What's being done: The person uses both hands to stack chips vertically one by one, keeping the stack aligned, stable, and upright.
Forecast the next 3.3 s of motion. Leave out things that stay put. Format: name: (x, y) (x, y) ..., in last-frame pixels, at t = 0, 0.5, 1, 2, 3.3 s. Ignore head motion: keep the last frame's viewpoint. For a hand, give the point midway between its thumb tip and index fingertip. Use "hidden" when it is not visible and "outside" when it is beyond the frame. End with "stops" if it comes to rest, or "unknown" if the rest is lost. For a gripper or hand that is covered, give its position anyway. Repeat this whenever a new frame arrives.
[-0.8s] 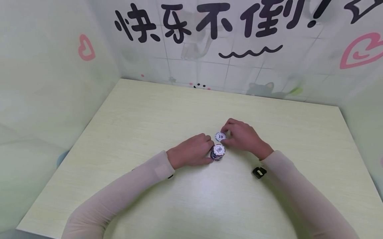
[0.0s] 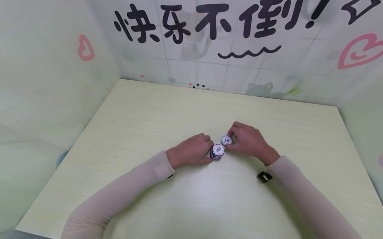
white poker chip marked 10: (227, 140) (229, 141) (231, 142) (222, 147) (218, 149)
right hand: (223, 141) (226, 143) (227, 144) (220, 148) (217, 150)

